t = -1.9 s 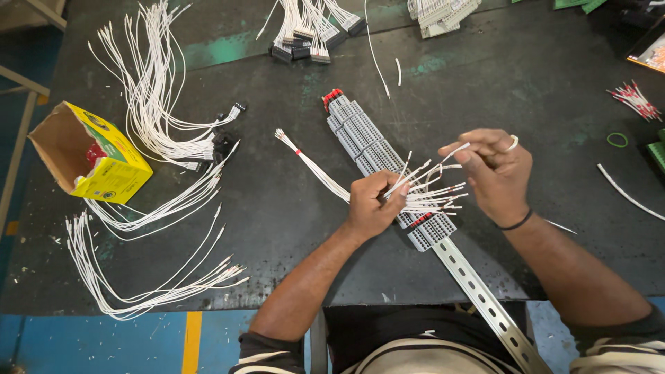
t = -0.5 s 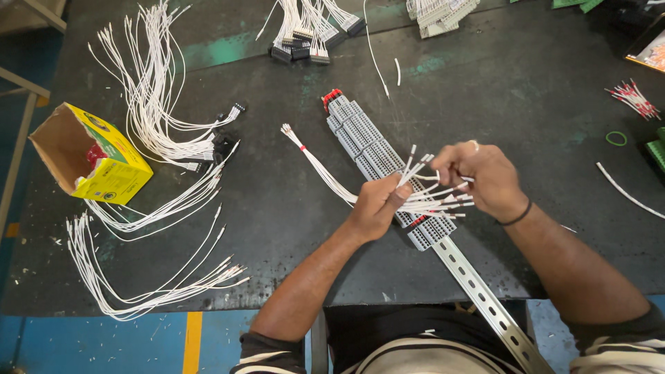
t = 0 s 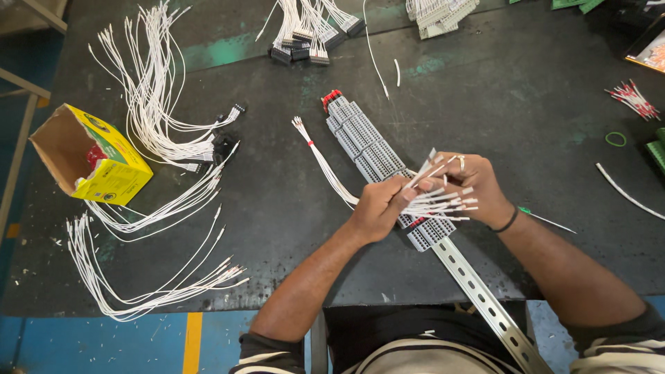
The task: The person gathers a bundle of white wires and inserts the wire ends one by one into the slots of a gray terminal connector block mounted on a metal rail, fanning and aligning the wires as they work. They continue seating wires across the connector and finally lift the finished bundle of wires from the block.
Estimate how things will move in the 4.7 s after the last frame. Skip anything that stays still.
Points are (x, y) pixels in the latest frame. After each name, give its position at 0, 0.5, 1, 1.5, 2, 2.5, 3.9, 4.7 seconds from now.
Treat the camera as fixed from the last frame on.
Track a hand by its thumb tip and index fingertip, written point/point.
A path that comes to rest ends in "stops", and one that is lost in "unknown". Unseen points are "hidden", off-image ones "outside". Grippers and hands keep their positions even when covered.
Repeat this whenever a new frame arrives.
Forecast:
gray terminal block on metal rail: (391, 172) (391, 172) (391, 172) (391, 172) (391, 172) (391, 172) (387, 174) (376, 176)
short white marker sleeve: (447, 163) (449, 153) (465, 150) (464, 155) (444, 154) (459, 167) hidden hidden
left hand: (412, 192)/(417, 189) (405, 186)/(410, 186) (409, 187)/(413, 186) (409, 186)/(414, 184) (407, 186)/(413, 186) (405, 184)/(414, 180) stops
right hand: (423, 185)/(419, 180) (453, 153)/(445, 145) (465, 154)/(462, 150) (464, 163)/(461, 150) (474, 147)/(457, 135) (468, 149)/(468, 147) (432, 209)/(424, 192) (434, 200)/(426, 189)

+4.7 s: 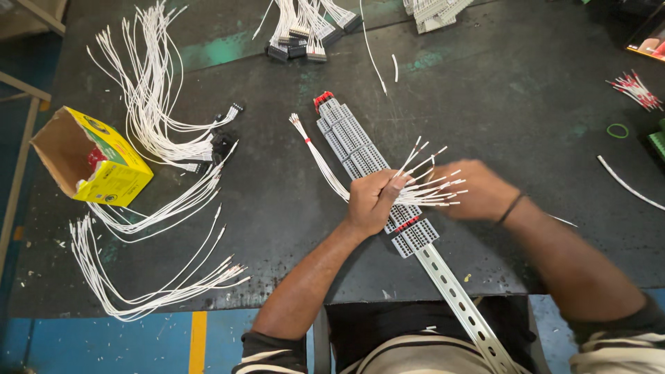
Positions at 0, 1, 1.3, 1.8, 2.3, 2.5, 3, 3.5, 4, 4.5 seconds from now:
short white marker sleeve: hidden (464, 141) (460, 146) (460, 146) (453, 160) (459, 160) (459, 178) (453, 142) (460, 142) (458, 152)
right hand: (433, 197)/(425, 186) (466, 147)/(475, 133) (461, 150)/(472, 140) (462, 148)/(472, 138) (459, 154)/(459, 135) (447, 159)/(449, 154) (443, 190)/(432, 187) (456, 147)/(444, 137) (463, 148)/(458, 146) (462, 155)/(451, 152)

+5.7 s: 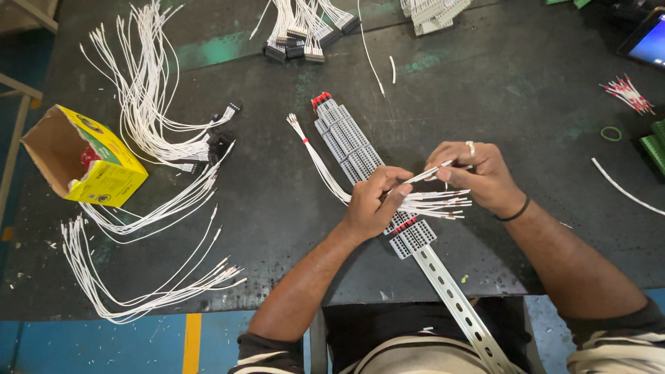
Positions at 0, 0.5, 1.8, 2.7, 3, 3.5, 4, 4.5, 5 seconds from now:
short white marker sleeve: (441, 166) (459, 142) (434, 162) (428, 163) (452, 144) (439, 148) (444, 152) (450, 157) (443, 161)
right hand: (440, 173)/(433, 172) (460, 144)/(452, 140) (438, 167)/(441, 158) (450, 164)/(418, 178) (455, 144)/(445, 139) (438, 152)/(437, 146) (455, 152)/(455, 152) (459, 154)/(453, 150) (448, 157)/(449, 155)

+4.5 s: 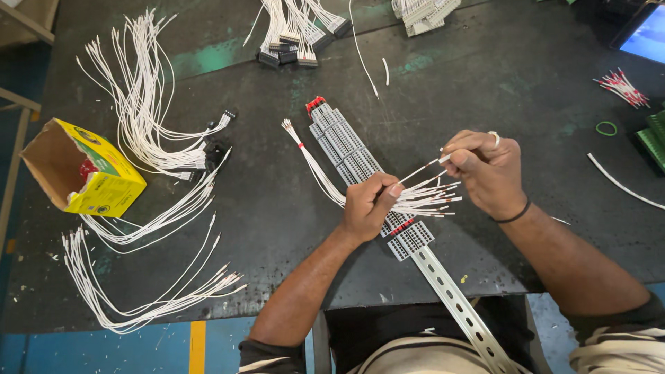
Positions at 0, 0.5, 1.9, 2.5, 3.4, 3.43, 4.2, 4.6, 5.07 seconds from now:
short white marker sleeve: (446, 158) (439, 162) (434, 161) (447, 129) (449, 142) (449, 142) (452, 144) (454, 158) (439, 173)
right hand: (455, 155)/(449, 152) (445, 158)/(445, 156) (437, 149)/(429, 145) (454, 131)/(447, 123) (456, 145)/(456, 132) (457, 144)/(456, 132) (459, 147)/(459, 138) (446, 164)/(446, 158) (428, 187)/(422, 180)

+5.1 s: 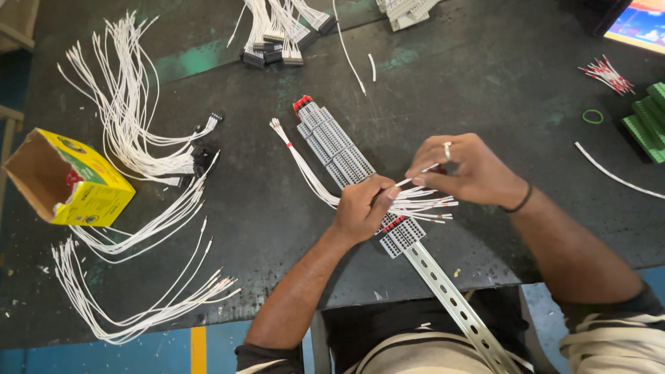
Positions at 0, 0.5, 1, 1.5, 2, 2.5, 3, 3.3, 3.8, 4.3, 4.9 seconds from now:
white wire bundle with red band: (367, 203) (354, 194) (357, 197) (380, 189) (373, 179) (377, 178) (363, 182) (390, 152) (392, 141) (415, 180) (308, 202)
left hand: (393, 189)/(392, 187) (365, 180)/(375, 166) (373, 189)/(366, 172) (391, 210)/(383, 185) (372, 195)/(365, 170) (378, 196)/(357, 169) (370, 188)/(368, 157) (381, 188)/(366, 150) (372, 175)/(366, 137) (376, 211)/(405, 130) (313, 209)/(344, 222)
right hand: (419, 183)/(412, 175) (430, 161)/(411, 149) (383, 162)/(367, 177) (410, 109)/(379, 141) (361, 166)/(348, 186) (376, 149)/(355, 154) (350, 183)/(337, 191) (390, 123)/(374, 146) (386, 130)/(366, 151) (401, 201)/(393, 231) (366, 297)/(342, 282)

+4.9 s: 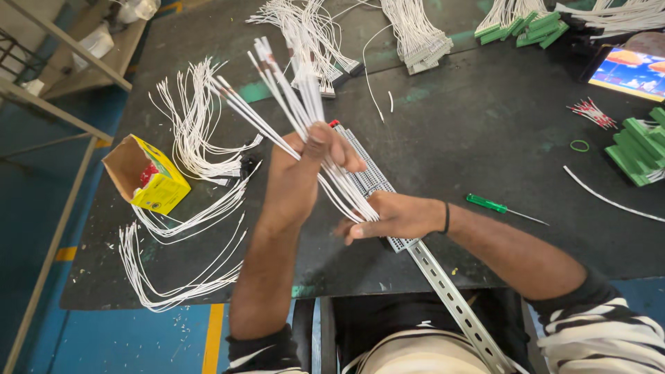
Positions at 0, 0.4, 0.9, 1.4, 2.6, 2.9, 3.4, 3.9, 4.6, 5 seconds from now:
white wire bundle with red band: (317, 154) (311, 158) (292, 161) (293, 162) (320, 155) (351, 165) (348, 164) (349, 167) (351, 171) (341, 168)
green rubber band: (580, 145) (580, 145) (580, 145) (580, 145) (580, 145) (528, 154) (451, 166) (384, 177) (372, 173) (368, 202)
left hand: (315, 130)/(334, 157) (294, 126)/(329, 140) (288, 139)/(319, 148) (277, 144)/(321, 142) (330, 147)/(339, 151) (362, 154)/(369, 162) (356, 157)/(365, 162) (364, 163)/(366, 162) (365, 165)/(363, 161) (357, 165)/(357, 165)
right hand: (352, 235)/(339, 232) (353, 212)/(334, 200) (360, 238)/(351, 236) (349, 239)/(339, 237) (408, 139)/(405, 140) (504, 111)/(502, 107) (506, 125)/(506, 111) (376, 167)/(375, 160) (384, 154)/(377, 145) (380, 191)/(364, 200)

